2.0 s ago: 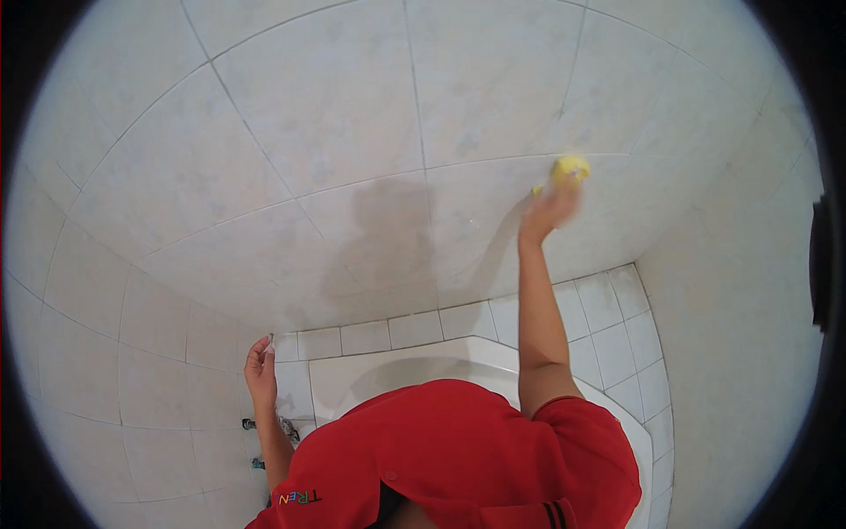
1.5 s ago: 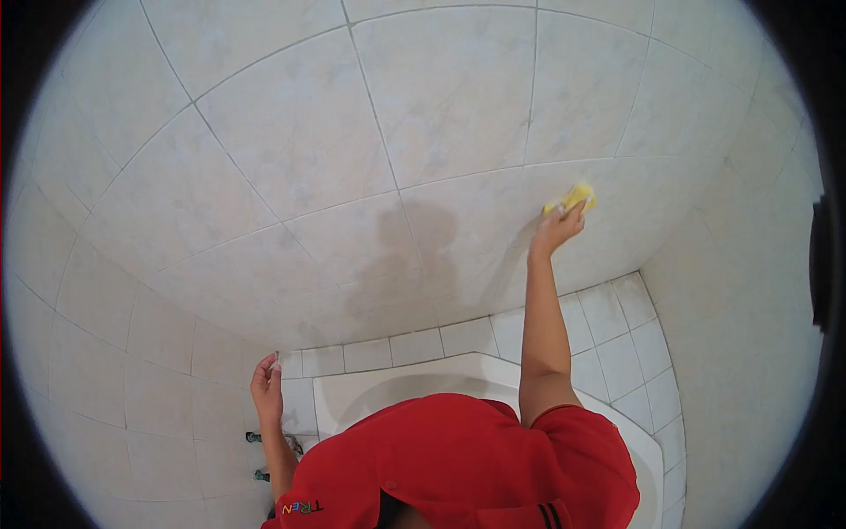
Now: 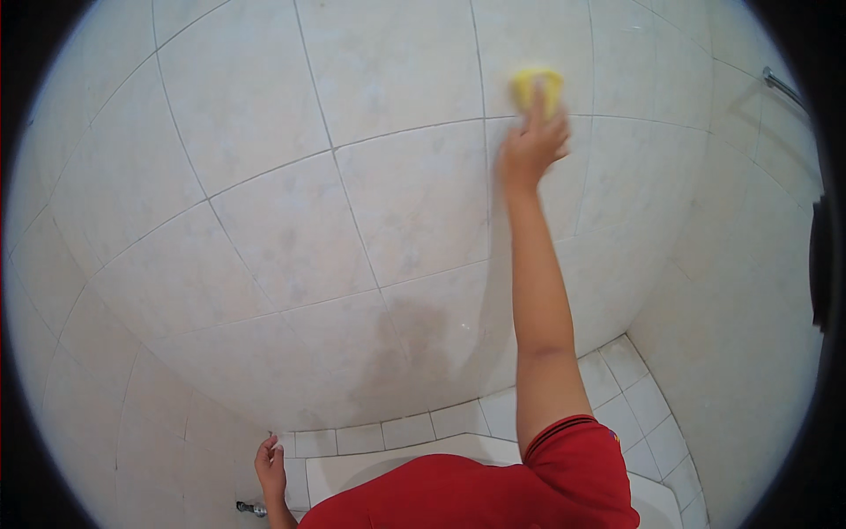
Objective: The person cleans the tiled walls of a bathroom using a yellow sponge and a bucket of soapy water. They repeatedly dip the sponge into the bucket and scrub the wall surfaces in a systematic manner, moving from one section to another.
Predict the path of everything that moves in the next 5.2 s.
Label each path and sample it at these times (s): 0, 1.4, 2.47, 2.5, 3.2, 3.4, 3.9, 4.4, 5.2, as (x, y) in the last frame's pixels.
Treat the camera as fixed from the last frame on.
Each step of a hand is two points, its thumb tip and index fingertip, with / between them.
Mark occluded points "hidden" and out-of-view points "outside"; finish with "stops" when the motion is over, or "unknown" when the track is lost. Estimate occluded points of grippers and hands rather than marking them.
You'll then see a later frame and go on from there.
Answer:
yellow sponge: (537, 91) (572, 244) (493, 342) (478, 344) (514, 378) (433, 404) (451, 365) (445, 349) (366, 398)
left hand: (279, 447)/(275, 438) (282, 438)/(280, 427) (294, 454)/(292, 445) (294, 457)/(292, 448) (298, 478)/(295, 471) (306, 474)/(305, 467) (313, 473)/(311, 465) (321, 484)/(318, 475) (337, 526)/(332, 521)
right hand: (513, 123)/(521, 89) (543, 261)/(563, 242) (493, 352)/(513, 345) (479, 355)/(499, 346) (505, 380)/(518, 377) (442, 398)/(448, 396) (445, 376)/(460, 364) (430, 368)/(431, 352) (381, 400)/(371, 397)

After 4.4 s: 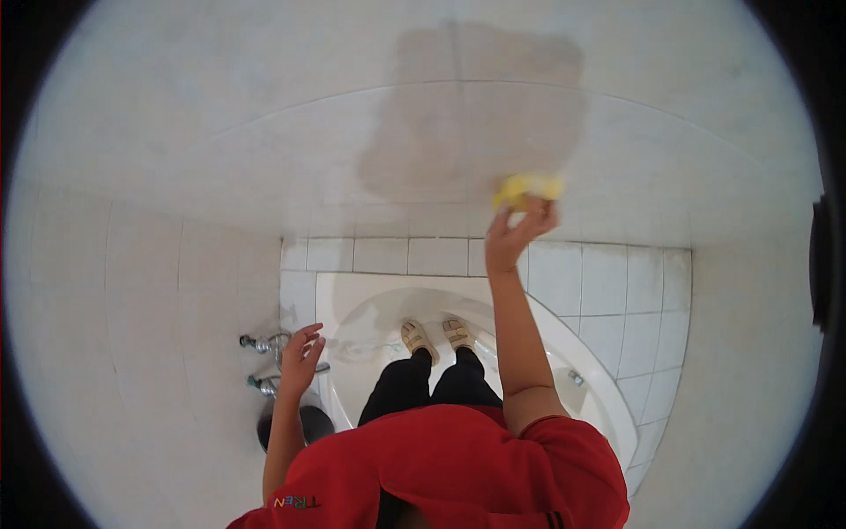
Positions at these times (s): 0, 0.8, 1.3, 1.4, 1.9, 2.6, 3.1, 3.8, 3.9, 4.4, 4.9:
yellow sponge: (527, 190) (396, 218) (415, 220) (419, 253) (344, 390) (341, 416) (452, 338) (618, 324) (617, 313) (411, 188) (276, 168)
black bucket with yellow handle: (299, 430) (299, 430) (299, 430) (299, 430) (309, 440) (352, 421) (461, 366) (586, 311) stops
left hand: (323, 341)/(320, 326) (336, 384)/(332, 374) (322, 446)/(333, 448) (320, 454)/(333, 455) (338, 452)/(337, 447) (337, 459)/(332, 445) (417, 395)/(415, 376) (555, 327)/(546, 311) (557, 317)/(542, 307) (393, 365)/(390, 359) (392, 407)/(393, 405)
right hand: (497, 209)/(507, 190) (416, 226)/(404, 219) (415, 229)/(411, 222) (421, 247)/(416, 241) (349, 389)/(337, 382) (354, 419)/(339, 411) (452, 347)/(456, 327) (626, 318)/(623, 309) (626, 311)/(621, 301) (445, 213)/(422, 206) (310, 182)/(280, 184)

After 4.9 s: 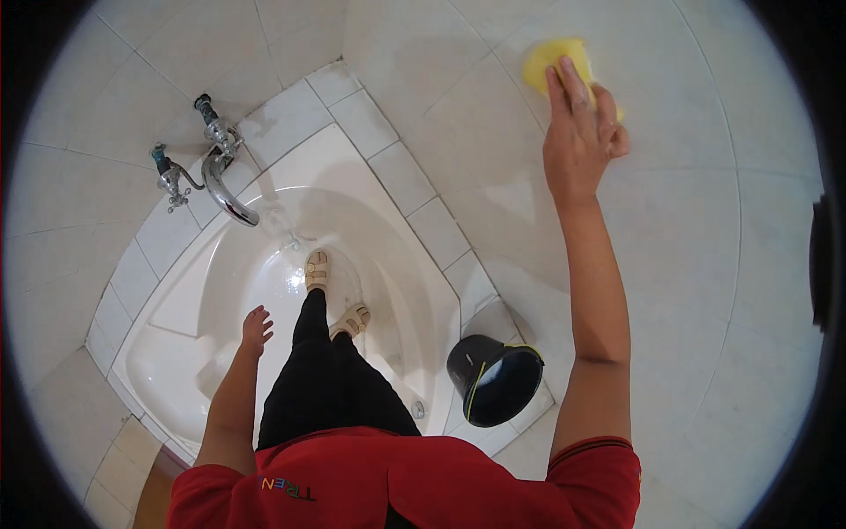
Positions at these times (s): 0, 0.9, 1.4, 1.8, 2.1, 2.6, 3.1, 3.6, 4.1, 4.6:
yellow sponge: (563, 74) (405, 29) (364, 48) (443, 195) (422, 88) (490, 136) (538, 125) (528, 196) (507, 371) (450, 348)
left hand: (264, 311)/(262, 306) (273, 274)/(277, 271) (272, 271)/(277, 270) (271, 279)/(276, 277) (276, 278)/(280, 276) (286, 283)/(290, 280) (302, 284)/(304, 278) (310, 294)/(311, 287) (328, 292)/(326, 284) (449, 371)/(452, 350)
right hand: (553, 118)/(548, 84) (419, 53)/(406, 35) (370, 63)/(363, 52) (444, 202)/(437, 191) (432, 120)/(423, 103) (497, 179)/(485, 158) (532, 163)/(523, 140) (524, 232)/(519, 216) (509, 376)/(515, 367) (447, 357)/(466, 349)

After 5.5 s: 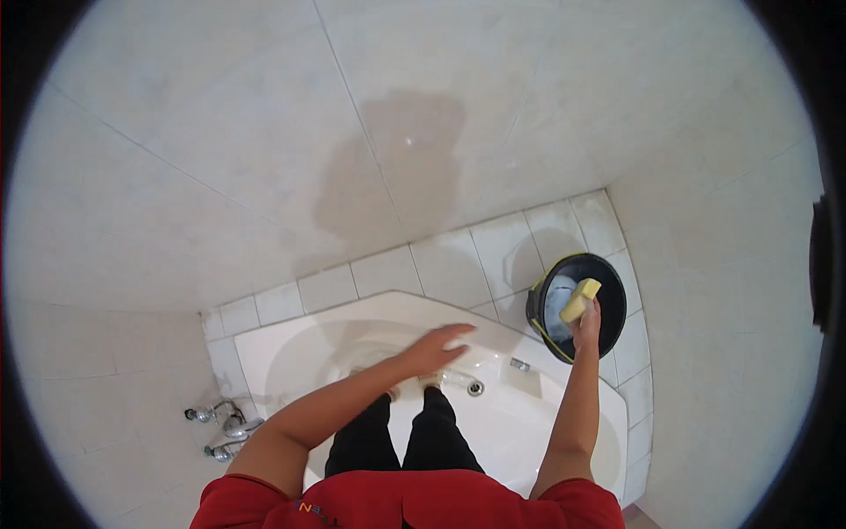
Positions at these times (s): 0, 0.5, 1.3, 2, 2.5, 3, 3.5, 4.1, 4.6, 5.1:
yellow sponge: (579, 300) (419, 56) hidden hidden outside (556, 12) (497, 86) (500, 150) (452, 173) (464, 216)
right hand: (586, 295)/(583, 288) (442, 87)/(472, 43) unknown

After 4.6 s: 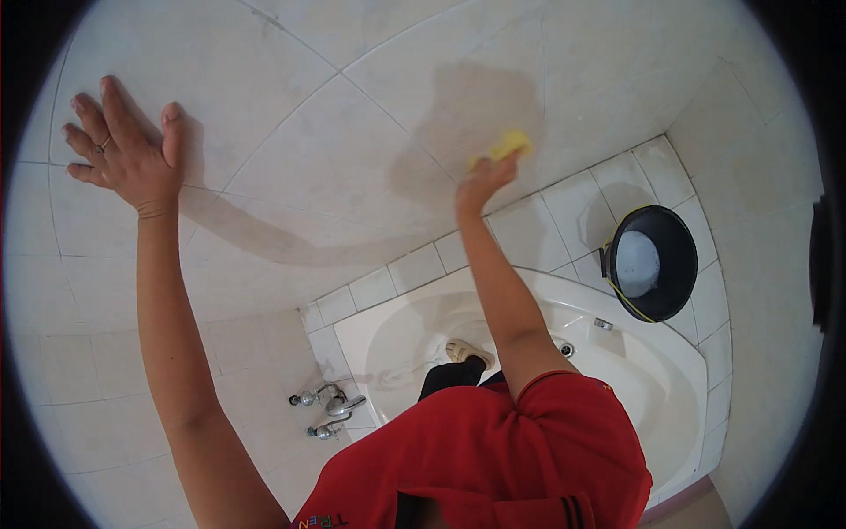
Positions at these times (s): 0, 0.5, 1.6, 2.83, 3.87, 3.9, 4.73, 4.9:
yellow sponge: (504, 148) (530, 183) (595, 101) (561, 126) (642, 281) stops
black bucket with yellow handle: (652, 263) (652, 263) (652, 263) (652, 263) (656, 264) (655, 263) (693, 313) (705, 335)
left hand: (175, 100)/(113, 76) (168, 91)/(102, 70) (178, 91)/(113, 69) (188, 78)/(135, 47) (383, 332)/(373, 303) (387, 339)/(375, 312) (544, 372)/(542, 346) (564, 373)/(563, 347)
right hand: (478, 165)/(507, 153) (533, 174)/(540, 172) (571, 101)/(597, 88) (564, 135)/(583, 110) (637, 318)/(644, 303) (639, 315)/(645, 301) (690, 357)/(689, 357) (695, 380)/(693, 379)

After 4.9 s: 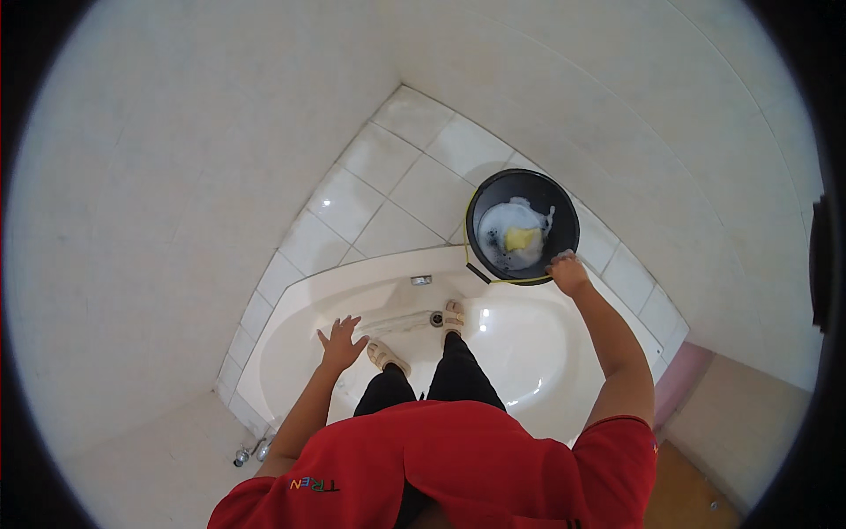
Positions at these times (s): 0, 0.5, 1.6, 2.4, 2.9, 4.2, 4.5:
yellow sponge: (522, 239) (511, 247) (548, 223) hidden hidden outside (219, 19)
left hand: (368, 340)/(357, 319) (361, 349)/(352, 329) (385, 173)/(384, 148) (396, 110)/(389, 96) (384, 108)/(379, 95) (398, 126)/(392, 116) (381, 140)/(373, 131)
right hand: (553, 274)/(553, 273) (520, 234)/(533, 225) (563, 208)/(551, 204) unknown

